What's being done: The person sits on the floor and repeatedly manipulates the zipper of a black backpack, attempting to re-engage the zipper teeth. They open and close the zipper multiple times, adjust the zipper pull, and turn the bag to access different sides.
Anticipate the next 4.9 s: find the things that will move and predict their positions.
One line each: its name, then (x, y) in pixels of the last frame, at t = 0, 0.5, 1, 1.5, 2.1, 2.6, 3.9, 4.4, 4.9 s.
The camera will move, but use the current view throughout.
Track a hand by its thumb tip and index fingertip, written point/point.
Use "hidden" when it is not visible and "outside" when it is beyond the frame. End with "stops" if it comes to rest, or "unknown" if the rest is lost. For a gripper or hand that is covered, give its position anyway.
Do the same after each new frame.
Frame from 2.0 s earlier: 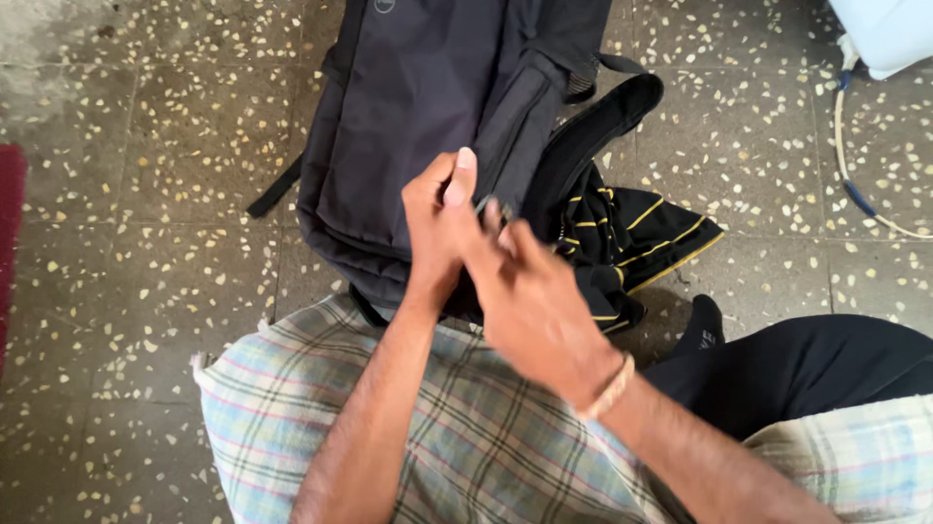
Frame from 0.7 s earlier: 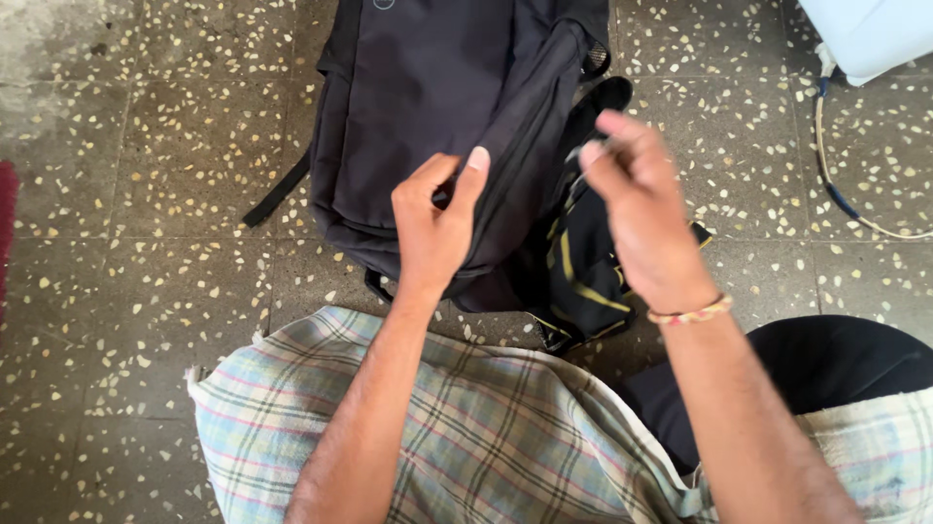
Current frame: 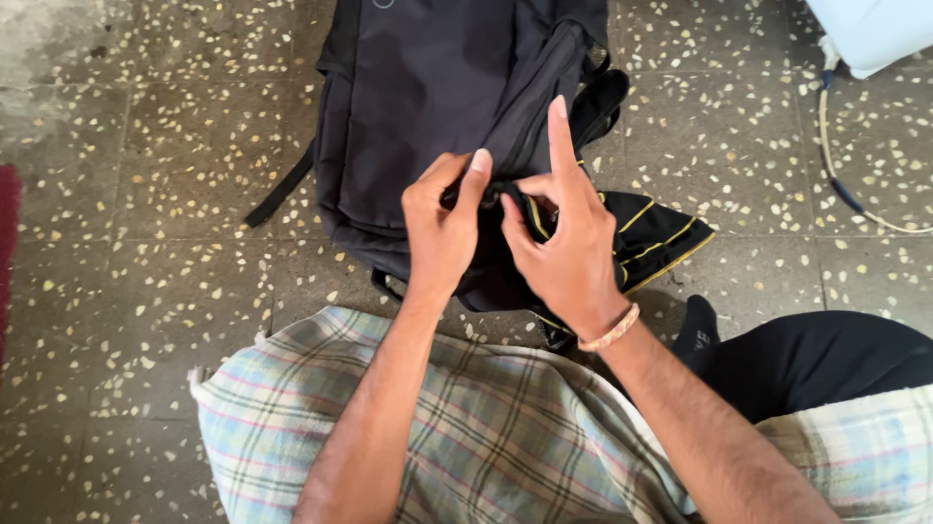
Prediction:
black backpack: (445, 124) (439, 121) (443, 122) (443, 123) (446, 123) (441, 124) (459, 96) (451, 110) (458, 118)
black cloth with yellow stripes: (630, 247) (628, 249) (590, 251) (577, 276) (637, 248) (627, 243) (587, 281) (636, 260) (595, 259)
left hand: (484, 158)/(480, 169) (489, 163)/(483, 171) (484, 162)/(480, 172) (478, 163)/(470, 174) (480, 167)/(475, 177) (471, 163)/(469, 169) (401, 243)/(380, 238) (529, 190)/(506, 161) (512, 155)/(508, 169)
right hand: (508, 203)/(560, 115) (543, 178)/(528, 165) (597, 128)/(592, 122) (537, 209)/(531, 169) (540, 199)/(530, 133) (526, 232)/(511, 165) (563, 149)/(563, 198) (527, 204)/(531, 246) (591, 154)/(616, 91)

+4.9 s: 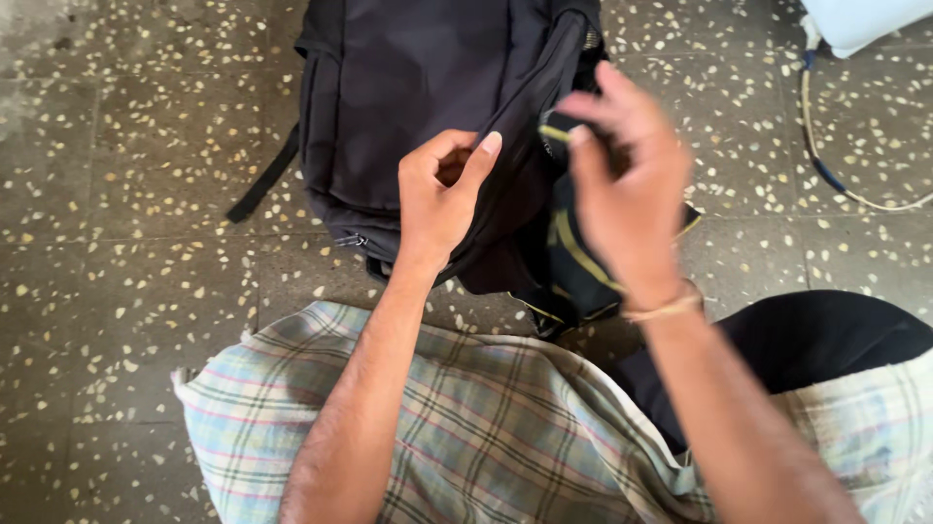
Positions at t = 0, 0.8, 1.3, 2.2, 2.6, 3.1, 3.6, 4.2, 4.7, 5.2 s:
black backpack: (437, 105) (426, 104) (432, 101) (428, 99) (428, 97) (434, 100) (436, 105) (432, 101) (425, 90) (433, 93)
black cloth with yellow stripes: (580, 245) (614, 234) (624, 236) (617, 230) (612, 227) (617, 226) (613, 232) (597, 237) (542, 252) (601, 229)
left hand: (494, 142)/(491, 156) (483, 141)/(482, 143) (478, 138)/(482, 140) (467, 138)/(467, 139) (469, 138)/(472, 137) (464, 135)/(465, 135) (471, 144)/(472, 144) (468, 144)/(465, 138) (454, 171)/(437, 182) (456, 152)/(434, 190)
right hand: (573, 138)/(597, 73) (515, 172)/(523, 149) (514, 169)/(523, 159) (495, 223)/(489, 220) (489, 199)/(484, 171) (489, 219)/(483, 219) (472, 269)/(466, 260) (455, 246)/(460, 236) (538, 170)/(542, 174) (454, 251)/(451, 244)

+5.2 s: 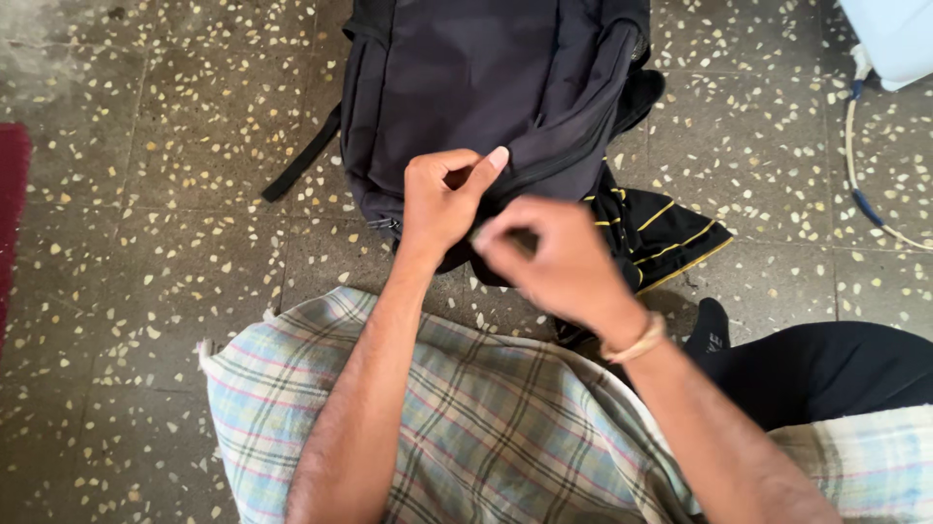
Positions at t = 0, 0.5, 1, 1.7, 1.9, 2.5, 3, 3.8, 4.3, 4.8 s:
black cloth with yellow stripes: (644, 240) (641, 241) (643, 239) (573, 286) (569, 301) (563, 281) (571, 283) (571, 278) (554, 277) (570, 282)
left hand: (500, 151)/(472, 186) (498, 148)/(476, 184) (496, 153)/(474, 178) (500, 226)/(467, 207) (483, 236)/(464, 225) (510, 191)/(478, 170) (510, 197)/(460, 179) (526, 207)/(491, 162) (441, 195)/(413, 143) (512, 211)/(485, 153)
right hand: (492, 248)/(490, 241) (490, 276)/(488, 263) (479, 270)/(476, 259) (518, 195)/(495, 158) (514, 222)/(495, 181) (530, 159)/(531, 159) (539, 165)/(523, 172) (543, 174)/(581, 136) (551, 164)/(592, 135) (557, 174)/(599, 141)

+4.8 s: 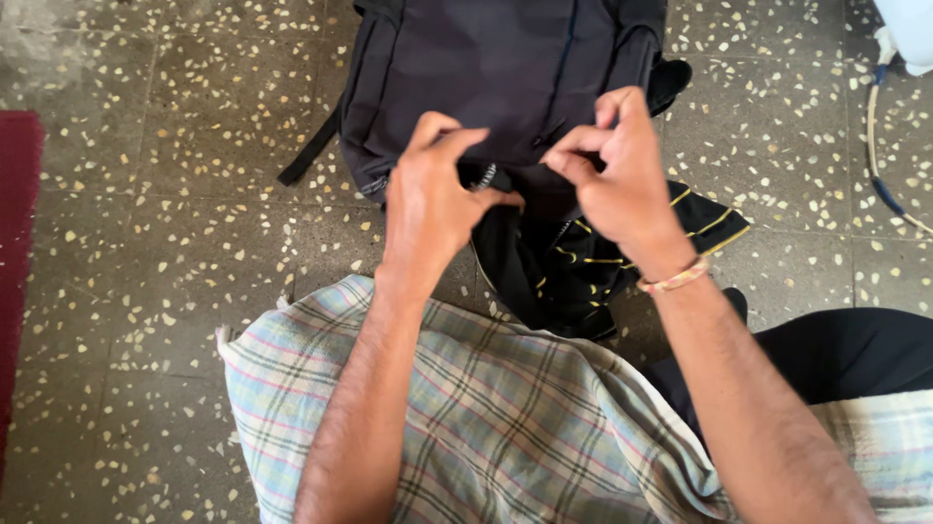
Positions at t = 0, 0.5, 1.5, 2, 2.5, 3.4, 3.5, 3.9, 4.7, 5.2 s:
black backpack: (499, 70) (507, 65) (517, 62) (527, 47) (494, 73) (483, 76) stops
black cloth with yellow stripes: (571, 269) (561, 265) (600, 265) (596, 241) (620, 250) (608, 252) (623, 249) (604, 266) (664, 238) (667, 239)
left hand: (512, 198)/(484, 141) (486, 167)/(443, 156) (444, 91)/(428, 119) (545, 139)/(511, 133) (538, 124)/(534, 123) (540, 132)/(525, 151) (544, 133)/(516, 163) (526, 126)/(500, 165) (526, 130)/(505, 161) (524, 133)/(507, 169)
right hand: (557, 161)/(599, 127) (590, 137)/(601, 125) (615, 171)/(594, 179) (616, 104)/(615, 94) (614, 156)/(651, 127) (613, 176)/(604, 176) (665, 118)/(670, 144) (591, 184)/(583, 182) (520, 231)/(517, 207) (537, 217)/(532, 187)

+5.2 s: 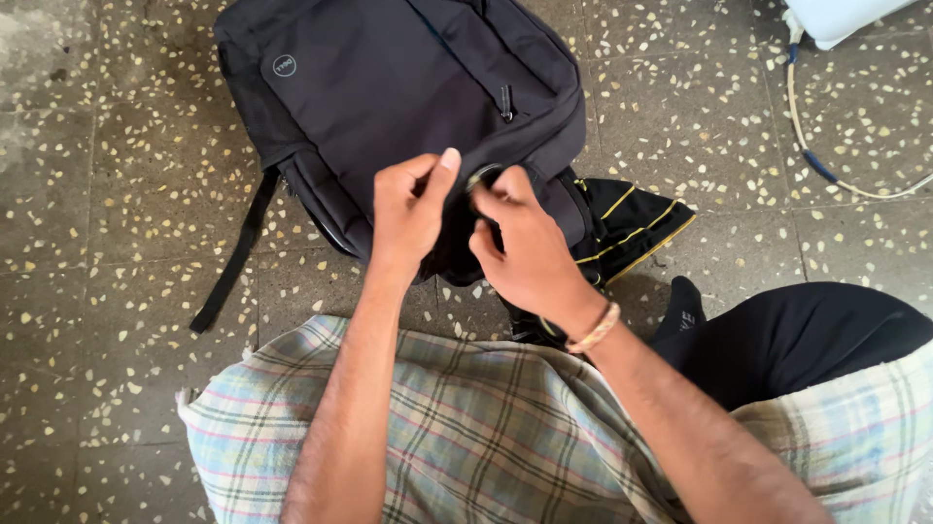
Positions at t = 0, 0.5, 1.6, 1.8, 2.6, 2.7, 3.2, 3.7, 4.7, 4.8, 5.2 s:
black backpack: (408, 109) (405, 107) (381, 113) (379, 115) (389, 115) (391, 123) (377, 106) (403, 98) (399, 101) (399, 99) (408, 101)
black cloth with yellow stripes: (609, 240) (608, 240) (535, 298) (576, 256) (525, 295) (525, 296) (554, 250) (598, 247) (554, 269) (555, 270) (573, 263)
left hand: (457, 152)/(448, 190) (452, 148)/(444, 187) (427, 220)/(414, 223) (424, 223)/(413, 224) (259, 187)/(245, 181) (259, 188)/(230, 157) (441, 180)/(425, 192) (460, 170)/(449, 179) (454, 168)/(435, 177) (457, 168)/(433, 180) (450, 224)/(413, 216)
right hand: (482, 234)/(473, 205) (473, 234)/(459, 202) (478, 205)/(464, 150) (443, 232)/(435, 194) (467, 248)/(468, 222) (465, 235)/(468, 210) (586, 146)/(588, 164) (474, 217)/(478, 202) (485, 211)/(483, 188) (472, 223)/(481, 199) (498, 199)/(509, 194)

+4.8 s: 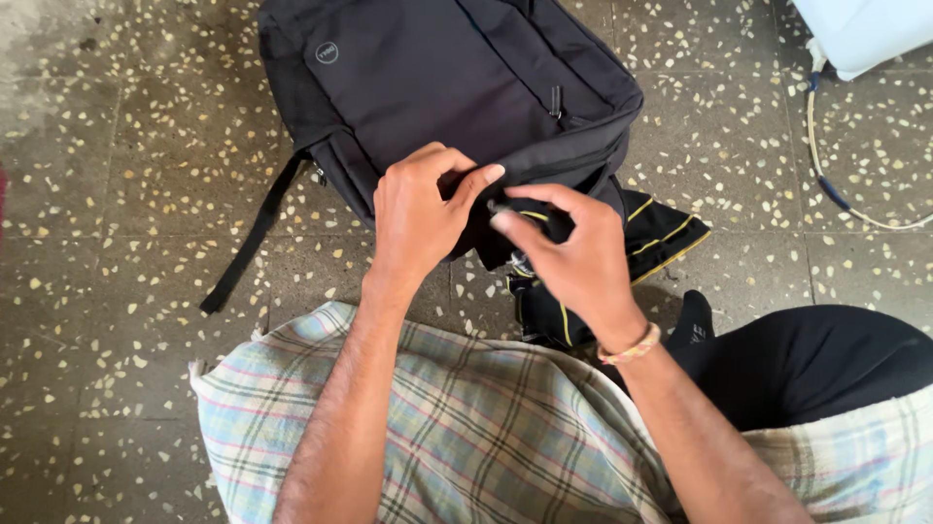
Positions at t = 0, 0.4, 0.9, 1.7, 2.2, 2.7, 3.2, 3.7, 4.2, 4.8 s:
black backpack: (442, 92) (447, 96) (455, 90) (454, 98) (449, 102) (443, 105) (446, 109) (396, 114) (415, 98) (430, 97)
black cloth with yellow stripes: (583, 272) (600, 267) (628, 251) (615, 262) (603, 267) (599, 269) (537, 294) (491, 292) (504, 267) (481, 261)
left hand: (493, 164)/(466, 175) (477, 221)/(440, 210) (484, 162)/(477, 160) (475, 162)/(467, 163) (472, 164)/(464, 166) (465, 165)/(459, 163) (456, 229)/(434, 213) (447, 198)/(401, 196) (401, 187)/(388, 194) (396, 169)/(401, 169)
right hand: (503, 220)/(514, 197) (529, 198)/(540, 194) (512, 204)/(524, 193) (450, 273)/(448, 258) (440, 278)/(440, 265) (463, 258)/(484, 157) (493, 233)/(483, 158) (468, 194)/(476, 192) (499, 152)/(502, 156) (546, 122)/(547, 126)

